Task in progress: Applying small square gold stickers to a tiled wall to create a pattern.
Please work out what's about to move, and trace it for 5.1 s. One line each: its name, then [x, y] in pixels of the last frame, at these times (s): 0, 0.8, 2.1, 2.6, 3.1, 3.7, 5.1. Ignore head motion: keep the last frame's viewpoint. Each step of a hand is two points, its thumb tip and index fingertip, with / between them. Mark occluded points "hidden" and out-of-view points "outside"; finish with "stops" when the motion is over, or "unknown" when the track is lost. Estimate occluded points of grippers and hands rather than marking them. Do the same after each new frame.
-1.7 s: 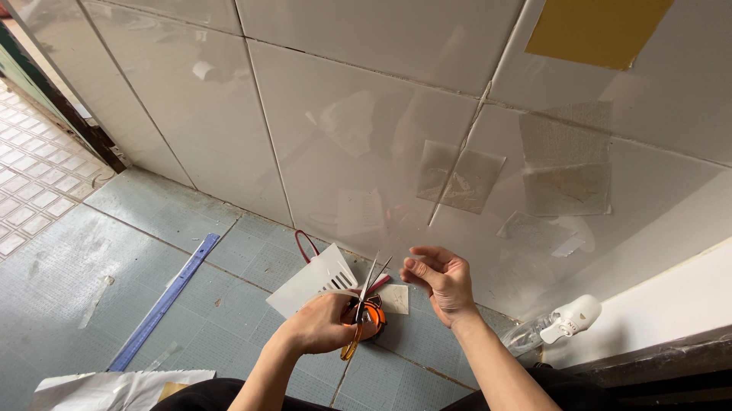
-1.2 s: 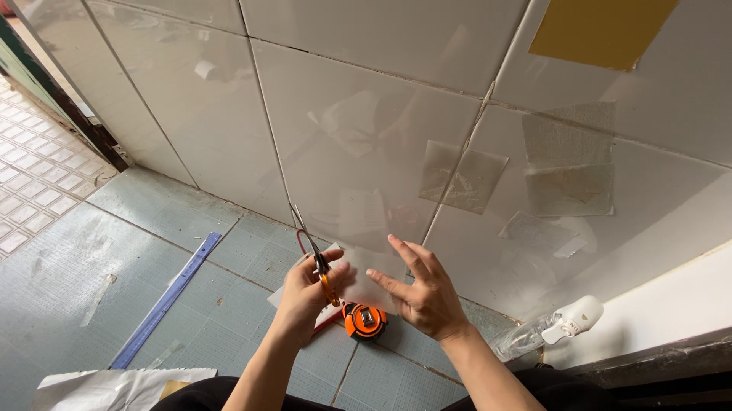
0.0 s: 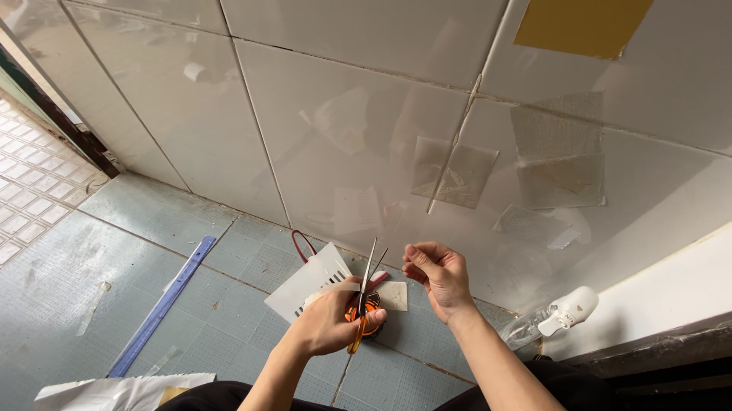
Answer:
orange-handled scissors: [363, 297] [363, 289] [343, 275] [319, 262] [309, 260] [292, 254] [276, 252]
translucent square of tape: [395, 253] [402, 243] [405, 245] [387, 272] [382, 283] [379, 289] [396, 268]
left hand: [384, 314]/[376, 295] [379, 310]/[368, 304] [362, 278]/[363, 262] [349, 274]/[341, 256] [338, 270]/[326, 253] [331, 260]/[313, 249] [317, 251]/[295, 246]
right hand: [409, 251]/[411, 250] [397, 260]/[400, 259] [399, 260]/[403, 258] [381, 288]/[376, 280] [378, 298]/[376, 302] [375, 304]/[386, 309] [373, 284]/[379, 280]

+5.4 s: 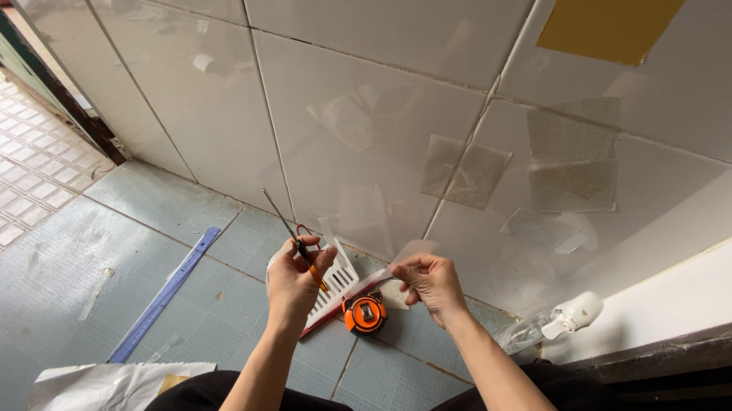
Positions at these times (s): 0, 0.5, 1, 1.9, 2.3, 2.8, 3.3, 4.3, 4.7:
orange-handled scissors: [299, 244] [311, 249] [354, 279] [375, 296] [375, 291] [375, 289] [372, 286] [350, 267] [358, 273]
translucent square of tape: [412, 257] [398, 257] [415, 239] [420, 238] [419, 235] [417, 235] [419, 239] [412, 237] [407, 242]
left hand: [335, 250]/[317, 242] [341, 261]/[328, 240] [372, 295]/[371, 271] [388, 321]/[388, 301] [387, 319]/[388, 297] [384, 310]/[386, 294] [384, 306]/[382, 296] [372, 273]/[370, 262] [380, 283]/[377, 273]
right hand: [388, 268]/[397, 269] [403, 259]/[407, 238] [459, 254]/[432, 229] [429, 252]/[442, 225] [429, 252]/[441, 227] [427, 253]/[441, 230] [428, 253]/[438, 242] [426, 253]/[433, 224] [423, 258]/[428, 223]

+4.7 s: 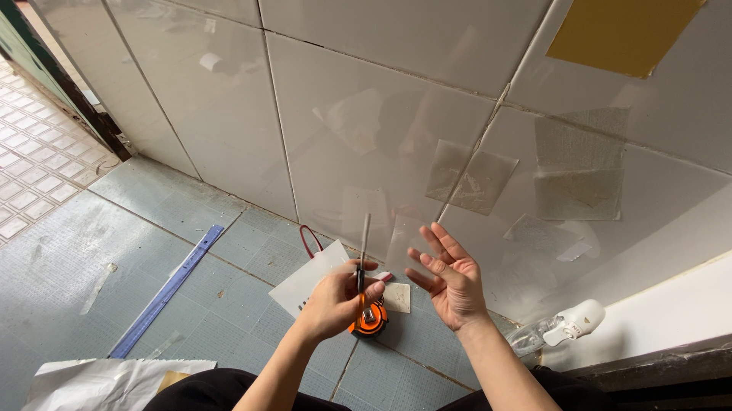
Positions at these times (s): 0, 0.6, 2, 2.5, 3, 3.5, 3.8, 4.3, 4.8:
orange-handled scissors: [361, 274] [370, 279] [367, 275] [368, 279] [360, 269] [354, 270] [366, 283] [343, 266] [345, 276]
translucent square of tape: [411, 244] [399, 260] [392, 265] [393, 264] [391, 266] [412, 251] [408, 250] [403, 259] [400, 264]
left hand: [383, 284]/[379, 274] [392, 292]/[377, 298] [390, 290]/[389, 287] [391, 290]/[393, 296] [383, 278]/[383, 269] [376, 270]/[369, 271] [392, 292]/[382, 277] [375, 280]/[370, 270] [384, 289]/[376, 306]
right hand: [425, 260]/[432, 226] [408, 273]/[411, 240] [408, 272]/[408, 246] [409, 273]/[407, 246] [410, 270]/[408, 245] [431, 256]/[438, 240] [419, 262]/[425, 270] [413, 282]/[394, 298] [386, 298]/[381, 287]

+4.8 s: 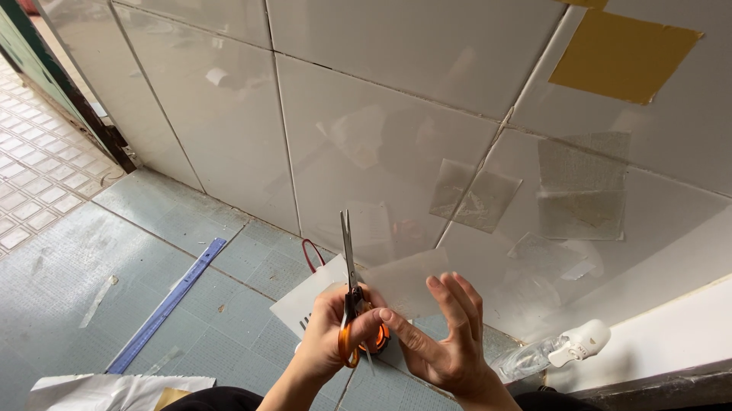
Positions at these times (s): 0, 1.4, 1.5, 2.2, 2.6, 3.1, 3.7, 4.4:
orange-handled scissors: [351, 297] [382, 311] [383, 314] [392, 318] [391, 321] [387, 320] [386, 317] [377, 311]
translucent square of tape: [406, 285] [422, 300] [425, 297] [431, 317] [431, 320] stops
left hand: [390, 311]/[382, 328] [405, 335]/[391, 311] [408, 342]/[389, 318] [401, 350]/[402, 301] [398, 346]/[398, 298] [394, 337]/[396, 296] [393, 335]/[396, 301] [391, 341]/[366, 329]
right hand: [391, 320]/[388, 309] [434, 279]/[436, 279] [438, 279]/[440, 280] [439, 296]/[433, 291] [436, 301]/[431, 297] [436, 300]/[429, 293] [435, 299]/[427, 291] [438, 294]/[431, 291]

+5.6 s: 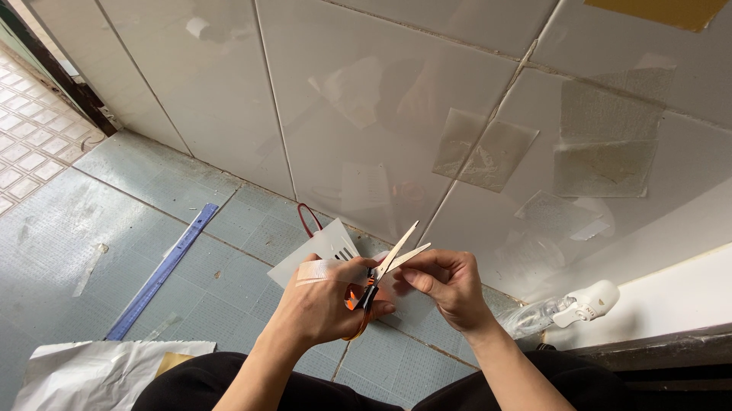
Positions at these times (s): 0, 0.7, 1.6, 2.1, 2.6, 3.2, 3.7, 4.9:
orange-handled scissors: [376, 277] [340, 256] [287, 234] [312, 245] [311, 243] [369, 267] [377, 270] [328, 248]
translucent square of tape: [408, 295] [392, 276] [410, 225] [388, 238] [387, 248] [398, 248] [399, 249] [388, 247]
left hand: [393, 306]/[378, 264] [369, 270]/[359, 235] [347, 247]/[312, 210] [363, 259]/[339, 226] [351, 250]/[333, 225] [396, 277]/[384, 258] [405, 283]/[396, 276] [367, 259]/[353, 232]
right hand: [404, 272]/[399, 269] [410, 261]/[404, 264] [413, 264]/[416, 242] [395, 272]/[400, 236] [395, 269]/[411, 218] [410, 255]/[414, 234] [410, 257]/[413, 236] [398, 267]/[402, 239]

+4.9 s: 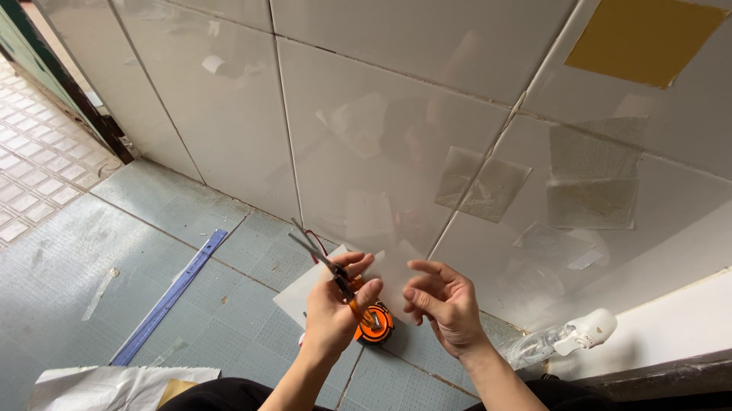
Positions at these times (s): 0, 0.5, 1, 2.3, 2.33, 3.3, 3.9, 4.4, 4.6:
orange-handled scissors: [339, 274] [325, 275] hidden outside outside outside outside outside outside
translucent square of tape: [396, 274] [385, 270] hidden outside outside outside outside outside outside
left hand: [377, 285]/[362, 259] [367, 288]/[348, 255] [354, 242]/[357, 228] outside outside outside outside outside [477, 0]/outside
right hand: [406, 293]/[409, 266] [396, 287]/[402, 270] [411, 269]/[413, 260] outside outside outside [590, 55]/outside outside [664, 36]/outside

